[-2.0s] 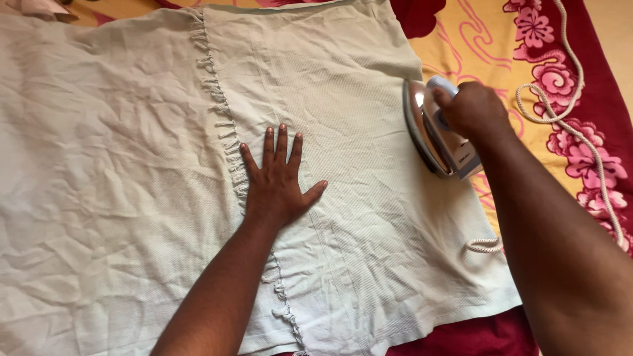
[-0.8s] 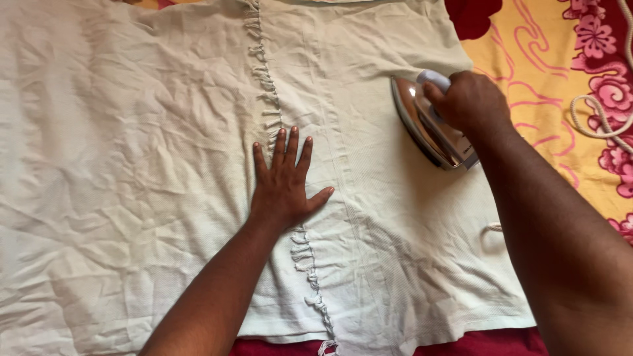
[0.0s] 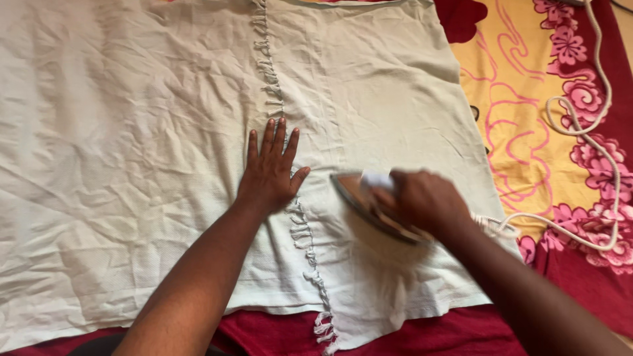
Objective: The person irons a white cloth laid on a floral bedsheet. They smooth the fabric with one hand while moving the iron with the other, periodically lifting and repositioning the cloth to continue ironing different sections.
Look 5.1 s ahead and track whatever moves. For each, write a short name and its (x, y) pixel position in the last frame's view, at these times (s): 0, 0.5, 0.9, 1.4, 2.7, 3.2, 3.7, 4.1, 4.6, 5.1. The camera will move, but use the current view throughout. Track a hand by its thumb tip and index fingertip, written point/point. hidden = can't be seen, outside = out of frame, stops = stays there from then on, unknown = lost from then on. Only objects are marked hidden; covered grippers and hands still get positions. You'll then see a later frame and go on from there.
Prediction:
electric iron: (381, 206) (371, 176) (366, 281) (372, 218) (402, 214) (415, 304) (486, 224) (607, 163) outside (601, 122)
white fringed cloth: (257, 158) (257, 158) (257, 158) (257, 158) (257, 158) (257, 158) (257, 158) (257, 158) (269, 152) (277, 145)
left hand: (309, 169)/(295, 128) (298, 163)/(293, 128) (298, 162)/(293, 126) (309, 170)/(291, 126) (304, 173)/(287, 131) (299, 176)/(282, 135) (304, 178)/(287, 137) (400, 289)/(398, 273) (448, 282)/(448, 277) (444, 295)/(452, 284)
right hand: (374, 192)/(398, 191) (361, 159)/(389, 161) (348, 294)/(372, 272) (374, 216)/(395, 205) (391, 206)/(410, 196) (403, 329)/(410, 299) (478, 210)/(484, 209) outside/(632, 157) outside (560, 148)/(569, 142)

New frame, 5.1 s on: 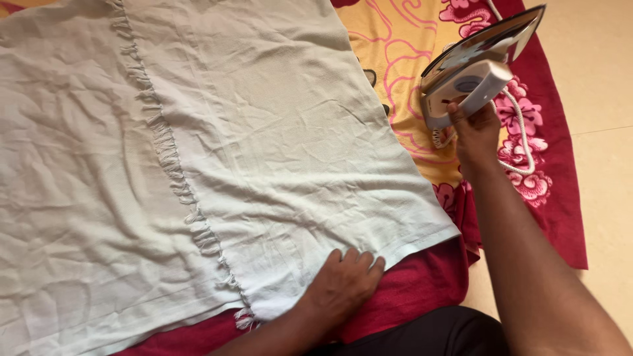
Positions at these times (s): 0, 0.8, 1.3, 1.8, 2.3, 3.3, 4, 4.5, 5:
electric iron: (473, 74) (494, 81) stops
white fringed cloth: (178, 158) (153, 159) (142, 169) (140, 184) (104, 168) (104, 168) (79, 180) (134, 163) (159, 151)
left hand: (366, 278)/(372, 265) (237, 341)/(249, 306) (269, 318)/(262, 320) (268, 328)/(278, 324) (272, 195)/(244, 153) (227, 198)/(220, 183) (223, 294)/(226, 293) (222, 311)/(221, 311) (220, 294)/(217, 291)
right hand: (452, 106)/(460, 99) (465, 161)/(474, 170) (466, 216)/(472, 221) (462, 231)/(473, 227) (350, 193)/(341, 164) (289, 332)/(278, 306) (305, 215)/(308, 210) (296, 262)/(278, 252) (454, 215)/(459, 221)

